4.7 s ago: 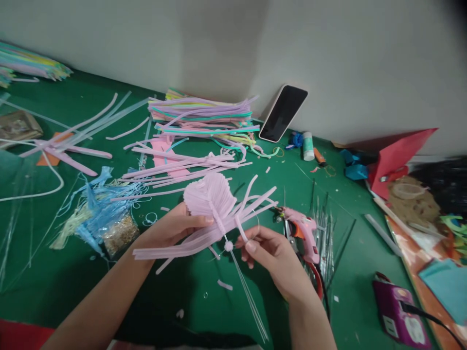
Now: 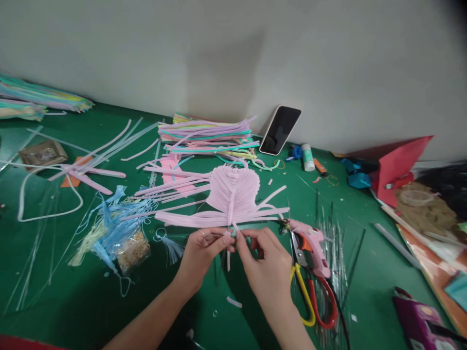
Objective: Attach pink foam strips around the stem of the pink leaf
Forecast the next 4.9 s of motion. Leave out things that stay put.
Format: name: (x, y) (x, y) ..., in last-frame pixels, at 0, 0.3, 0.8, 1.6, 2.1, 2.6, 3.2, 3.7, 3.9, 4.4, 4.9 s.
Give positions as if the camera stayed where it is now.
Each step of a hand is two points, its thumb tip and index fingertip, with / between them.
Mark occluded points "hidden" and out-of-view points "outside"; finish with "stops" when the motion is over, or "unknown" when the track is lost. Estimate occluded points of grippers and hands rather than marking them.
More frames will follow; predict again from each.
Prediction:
pink leaf with wire stem and attached strips: (233, 194) (233, 194) (232, 193) (221, 185) (221, 187) (249, 201) (242, 224) (241, 237) (246, 229) (246, 247) (250, 256)
left hand: (235, 237)/(232, 234) (232, 235)/(229, 234) (228, 231)/(228, 232) (189, 218)/(189, 222) (190, 213)/(187, 217) (216, 215)/(210, 225) (201, 207)/(190, 181) (230, 211)/(227, 207) (231, 220)/(228, 211) (234, 219)/(227, 216) (240, 230)/(237, 227)
right hand: (242, 234)/(239, 238) (238, 237)/(235, 242) (275, 227)/(280, 213) (264, 230)/(251, 237) (263, 229)/(244, 221) (238, 250)/(234, 230) (285, 192)/(270, 195) (273, 190)/(267, 191) (271, 193)/(266, 197) (279, 207)/(299, 182) (264, 196)/(262, 205)

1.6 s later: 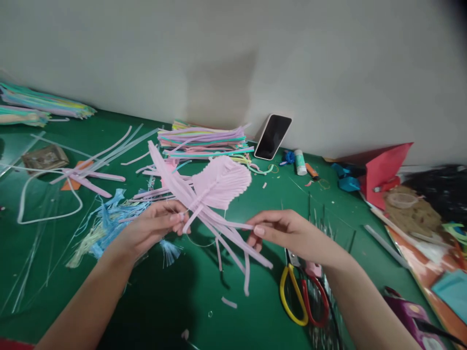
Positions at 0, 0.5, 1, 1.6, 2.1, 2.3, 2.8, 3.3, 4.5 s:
pink leaf with wire stem and attached strips: (216, 187) (216, 189) (243, 203) (234, 223) (235, 236) (239, 228) (239, 246) (244, 255) (233, 255)
left hand: (186, 217)/(185, 222) (187, 214)/(184, 218) (211, 216)/(206, 226) (197, 208)/(188, 183) (224, 211)/(222, 208) (226, 220)/(223, 212) (229, 220)/(222, 217) (234, 230)/(232, 227) (228, 224)/(233, 231)
right hand: (255, 228)/(243, 236) (254, 228)/(237, 221) (231, 248)/(227, 228) (273, 193)/(260, 196) (263, 192)/(259, 193) (262, 195)/(258, 199) (271, 208)/(288, 185) (257, 198)/(255, 207) (240, 211)/(228, 203)

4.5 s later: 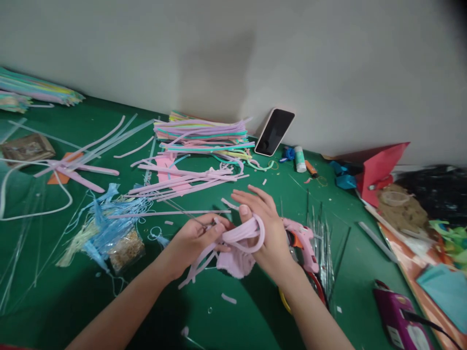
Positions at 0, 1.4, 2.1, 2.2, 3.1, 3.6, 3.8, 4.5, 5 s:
pink leaf with wire stem and attached strips: (236, 255) (237, 268) (230, 263) (230, 262) (241, 261) (240, 268) (243, 276) (241, 294) (243, 274)
left hand: (230, 222)/(234, 229) (229, 220)/(233, 229) (228, 224)/(228, 234) (229, 224)/(229, 233) (234, 232)/(229, 231) (230, 226)/(226, 233) (228, 226)/(224, 236) (230, 240)/(227, 248) (231, 237)/(229, 235)
right hand: (243, 209)/(230, 201) (224, 254)/(241, 197) (208, 233)/(227, 192) (214, 226)/(234, 187) (260, 208)/(247, 221) (246, 229)/(241, 228) (250, 235)/(242, 238) (258, 222)/(255, 220) (288, 237)/(290, 240)

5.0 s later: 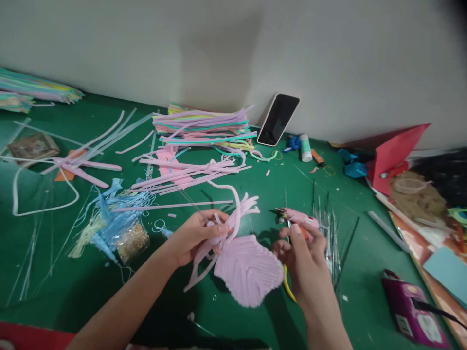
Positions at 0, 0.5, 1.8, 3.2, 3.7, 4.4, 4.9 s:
pink leaf with wire stem and attached strips: (245, 262) (244, 254) (245, 248) (247, 256) (253, 245) (242, 245) (236, 239)
left hand: (232, 227)/(231, 226) (235, 221)/(233, 224) (233, 219)/(230, 221) (236, 231)/(229, 235) (229, 239)/(227, 244) (208, 230)/(205, 213) (197, 215)/(196, 220)
right hand: (291, 226)/(293, 230) (243, 227)/(241, 228) (272, 216)/(270, 205) (239, 221)/(235, 219) (253, 210)/(249, 217) (246, 205)/(242, 211) (246, 202)/(240, 202)

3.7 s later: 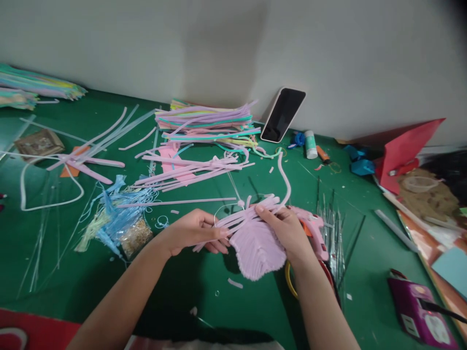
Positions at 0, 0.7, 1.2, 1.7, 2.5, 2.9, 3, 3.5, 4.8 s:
pink leaf with wire stem and attached strips: (256, 242) (245, 242) (239, 236) (242, 246) (234, 244) (231, 241) stops
left hand: (231, 236)/(230, 241) (210, 227)/(207, 210) (200, 212)/(199, 216) (201, 212)/(215, 215) (238, 224)/(237, 214) (231, 217)/(234, 217) (229, 214)/(232, 213) (230, 216)/(230, 216) (233, 222)/(231, 214)
right hand: (256, 207)/(252, 215) (249, 202)/(244, 208) (249, 199)/(243, 199) (261, 213)/(254, 215) (248, 216)/(243, 212) (246, 219)/(242, 219) (246, 219)/(242, 219) (245, 220)/(241, 219) (241, 221)/(238, 221)

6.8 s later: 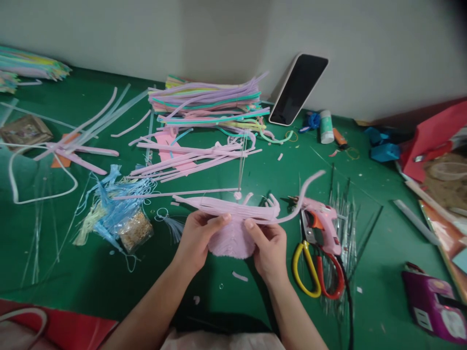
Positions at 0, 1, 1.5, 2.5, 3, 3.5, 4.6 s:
left hand: (234, 220)/(231, 212) (236, 220)/(233, 207) (238, 223)/(232, 207) (236, 220)/(229, 210) (243, 228)/(239, 217) (244, 228)/(239, 219) (231, 219)/(232, 211)
right hand: (245, 221)/(246, 213) (242, 221)/(244, 213) (246, 218)/(247, 212) (247, 215)/(250, 212) (242, 213)/(245, 204) (245, 209)/(244, 207) (289, 245)/(306, 205)

